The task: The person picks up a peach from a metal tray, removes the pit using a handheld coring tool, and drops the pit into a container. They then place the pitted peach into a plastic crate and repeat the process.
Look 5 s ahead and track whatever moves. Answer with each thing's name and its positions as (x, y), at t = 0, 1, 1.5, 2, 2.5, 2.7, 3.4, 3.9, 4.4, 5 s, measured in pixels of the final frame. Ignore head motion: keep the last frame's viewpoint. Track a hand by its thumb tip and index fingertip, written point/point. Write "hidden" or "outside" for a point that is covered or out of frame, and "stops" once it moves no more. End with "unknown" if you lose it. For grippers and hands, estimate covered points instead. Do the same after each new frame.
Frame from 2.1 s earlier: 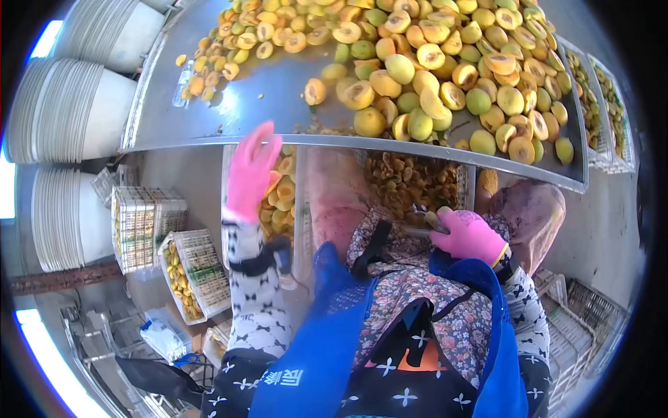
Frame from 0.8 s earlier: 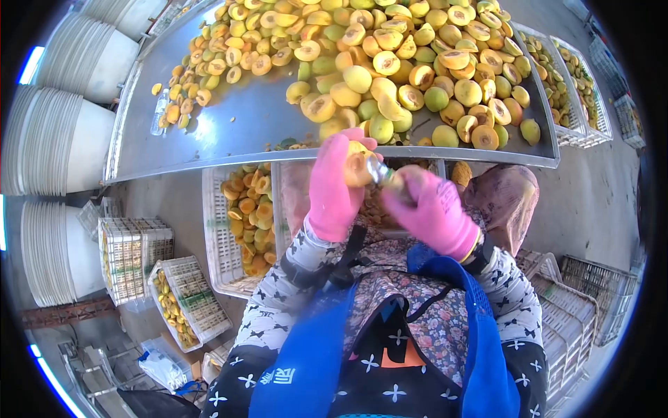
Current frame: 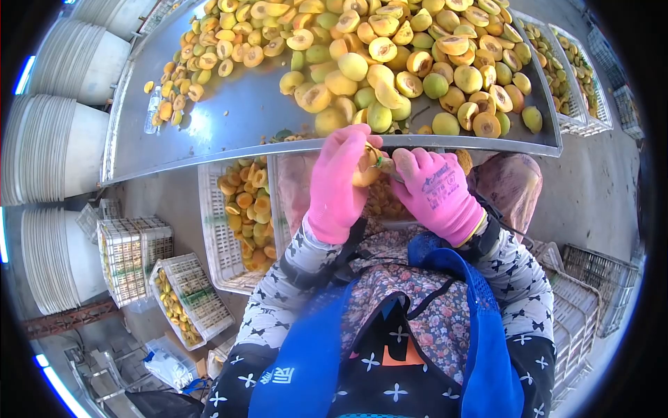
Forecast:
metal coring tool: (387, 166) (397, 196) (429, 169) (391, 161) (389, 168) (381, 175) (375, 190) (381, 195) (387, 204) (430, 163)
yellow peach half: (330, 122) (330, 122) (331, 116) (344, 136) (366, 160) (362, 159) (366, 166) (376, 169) (369, 182) hidden
left hand: (371, 158)/(371, 133) (375, 154)/(378, 152) (346, 120)/(309, 109) (336, 128)/(348, 101) (358, 136)/(356, 119) (353, 136)/(354, 122) (351, 136)/(366, 136) (362, 140)/(380, 146) (378, 155)/(393, 170) (303, 100)/(289, 101)
right hand: (399, 180)/(403, 161) (396, 225)/(394, 227) (432, 189)/(436, 171) (387, 181)/(395, 149) (388, 188)/(397, 172) (380, 195)/(388, 181) (373, 210)/(379, 197) (374, 223)/(377, 222) (386, 239)/(388, 239) (429, 174)/(437, 159)

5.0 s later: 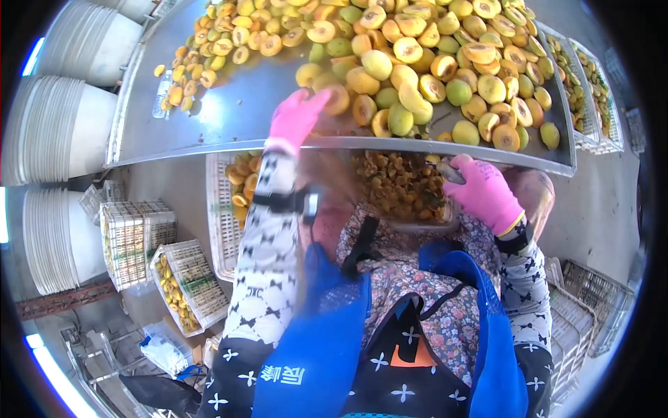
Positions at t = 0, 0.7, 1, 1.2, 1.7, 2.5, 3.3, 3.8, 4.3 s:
metal coring tool: (449, 172) (462, 172) (413, 184) (403, 182) (399, 188) (396, 185) (393, 186) (389, 200) (386, 184)
yellow peach half: (334, 99) (323, 159) (356, 164) (370, 165) (375, 171) (373, 165) (374, 167) (378, 179) (379, 159)
left hand: (324, 96)/(308, 95) (305, 138)/(333, 128) (328, 141)/(362, 131) (340, 142)/(373, 134) (349, 146)/(371, 138) (370, 149)/(375, 137) (374, 154)/(375, 141) (379, 158)/(380, 157) (366, 137)/(377, 135)
right hand: (447, 183)/(457, 169) (460, 186)/(467, 168) (411, 206)/(418, 176) (401, 198)/(409, 168) (394, 210)/(398, 185) (399, 202)/(408, 190) (395, 203)/(405, 190) (388, 217)/(397, 202) (377, 210)/(386, 195)

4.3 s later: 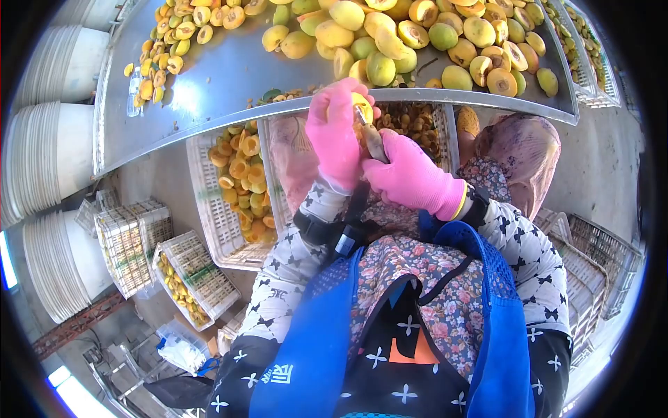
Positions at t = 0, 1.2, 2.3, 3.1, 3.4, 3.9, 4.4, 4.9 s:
metal coring tool: (373, 140) (359, 162) (388, 119) (367, 132) (371, 135) (388, 150) (393, 165) (375, 145)
yellow peach half: (360, 113) (339, 113) (350, 111) (346, 101) (343, 110) (364, 123) (373, 157) (331, 132)
left hand: (340, 88)/(353, 84) (307, 74)/(345, 82) (344, 89)/(342, 68) (338, 80)/(327, 66) (355, 100)/(348, 83) (345, 117)/(350, 89) (369, 124)/(375, 112) (295, 110)/(333, 89)
right hand: (365, 170)/(373, 152) (371, 163)/(373, 150) (400, 136)/(407, 119) (365, 152)/(375, 132) (378, 162)/(386, 142) (384, 173)/(392, 162) (400, 184)/(402, 172) (385, 164)/(386, 146)

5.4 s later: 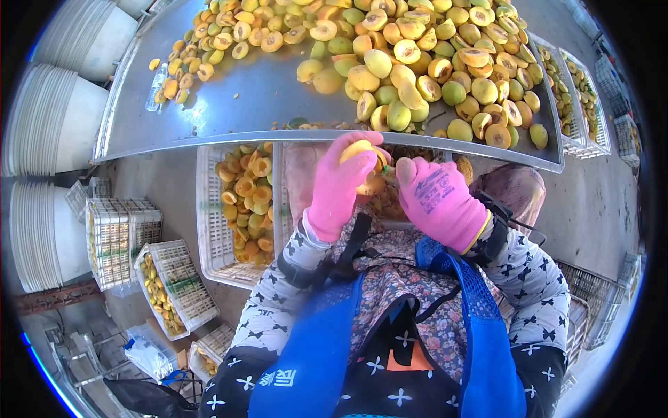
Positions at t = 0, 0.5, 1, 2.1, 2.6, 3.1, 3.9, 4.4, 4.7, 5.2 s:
metal coring tool: (390, 176) (386, 182) (385, 191) (355, 197) (354, 196) (355, 201) (411, 192) (441, 184) (471, 146) (460, 146)
yellow peach half: (366, 167) (371, 163) (364, 161) (347, 175) (347, 176) (346, 181) hidden hidden hidden hidden
yellow peach half: (410, 95) (410, 95) (410, 95) (410, 95) (410, 95) (410, 95) (410, 95) (409, 76) (410, 100) (405, 139)
left hand: (370, 157)/(377, 139) (354, 139)/(372, 132) (376, 154)/(370, 140) (330, 153)/(347, 156) (331, 159)/(346, 161) (326, 159)/(347, 161) (261, 169)/(253, 156) (430, 96)/(417, 67) (425, 108)/(408, 70) (397, 124)/(408, 105)
right hand: (405, 187)/(409, 176) (384, 197)/(396, 186) (380, 210)/(388, 195) (354, 211)/(357, 203) (351, 219)/(352, 219) (351, 223)/(350, 222) (412, 208)/(418, 193) (437, 199)/(443, 183) (458, 158)/(458, 152) (438, 154)/(452, 126)

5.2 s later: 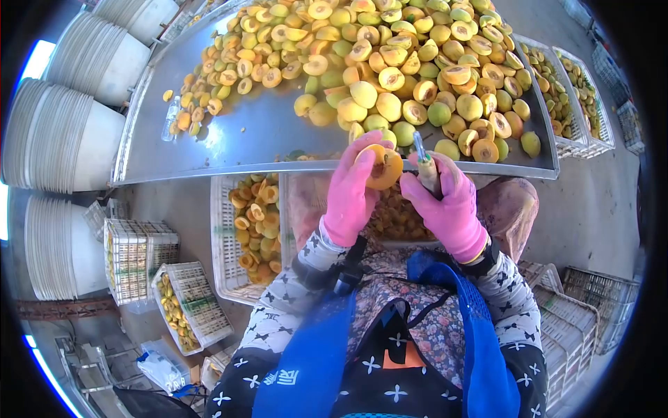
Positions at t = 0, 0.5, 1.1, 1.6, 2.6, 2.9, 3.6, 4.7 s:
metal coring tool: (426, 169) (385, 204) (396, 190) (387, 190) (384, 210) (382, 212) (402, 224) (392, 180)
yellow peach half: (380, 167) (376, 173) (374, 182) (370, 177) (377, 186) (379, 186) hidden hidden
green-yellow peach half: (384, 142) (384, 142) (384, 142) (384, 142) (384, 142) (384, 142) (384, 142) (348, 159)
left hand: (366, 156)/(380, 136) (360, 163)/(374, 147) (371, 171)/(378, 157) (369, 166)/(368, 153) (360, 152)/(384, 171) (360, 152)/(386, 173) (340, 147)/(335, 129) (322, 141)/(351, 128)
right hand: (404, 179)/(418, 151) (382, 217)/(391, 200) (406, 204)/(410, 193) (385, 203)/(395, 194) (377, 233)/(379, 230) (373, 237)/(377, 239) (413, 234)/(418, 222) (386, 199)/(396, 175)

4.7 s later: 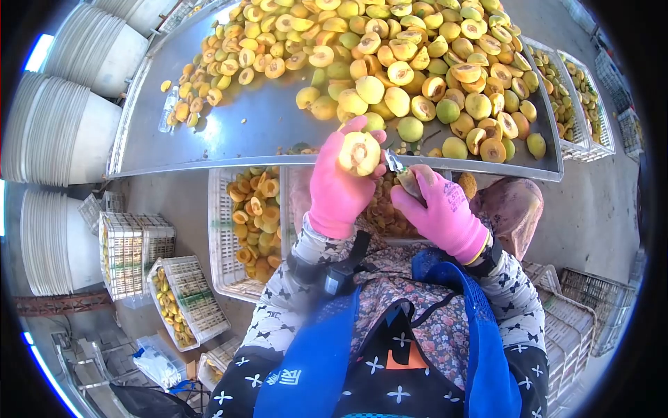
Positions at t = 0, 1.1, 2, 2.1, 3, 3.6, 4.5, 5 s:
metal coring tool: (405, 178) (426, 161) (391, 191) (392, 189) (411, 214) (451, 204) (440, 158) (413, 184)
green-yellow peach half: (359, 154) (397, 166) (384, 171) (382, 166) (372, 186) hidden hidden hidden
yellow peach half: (361, 138) (361, 138) (361, 138) (361, 138) (361, 138) (368, 144) (387, 146) (375, 167)
peach pit with pale flesh: hidden hidden hidden hidden (401, 189) (440, 183) hidden hidden
left hand: (334, 134)/(363, 121) (402, 165)/(405, 144) (377, 145)/(383, 139) (372, 142)/(384, 141) (380, 164)/(386, 174) (373, 144)/(357, 130) (385, 134)/(395, 116) (356, 144)/(382, 133)
right hand: (398, 197)/(409, 173) (409, 184)/(405, 175) (387, 210)/(391, 192) (387, 211)/(391, 195) (404, 240)/(403, 240) (451, 216)/(460, 207) (422, 175)/(431, 153) (403, 205)/(415, 191)

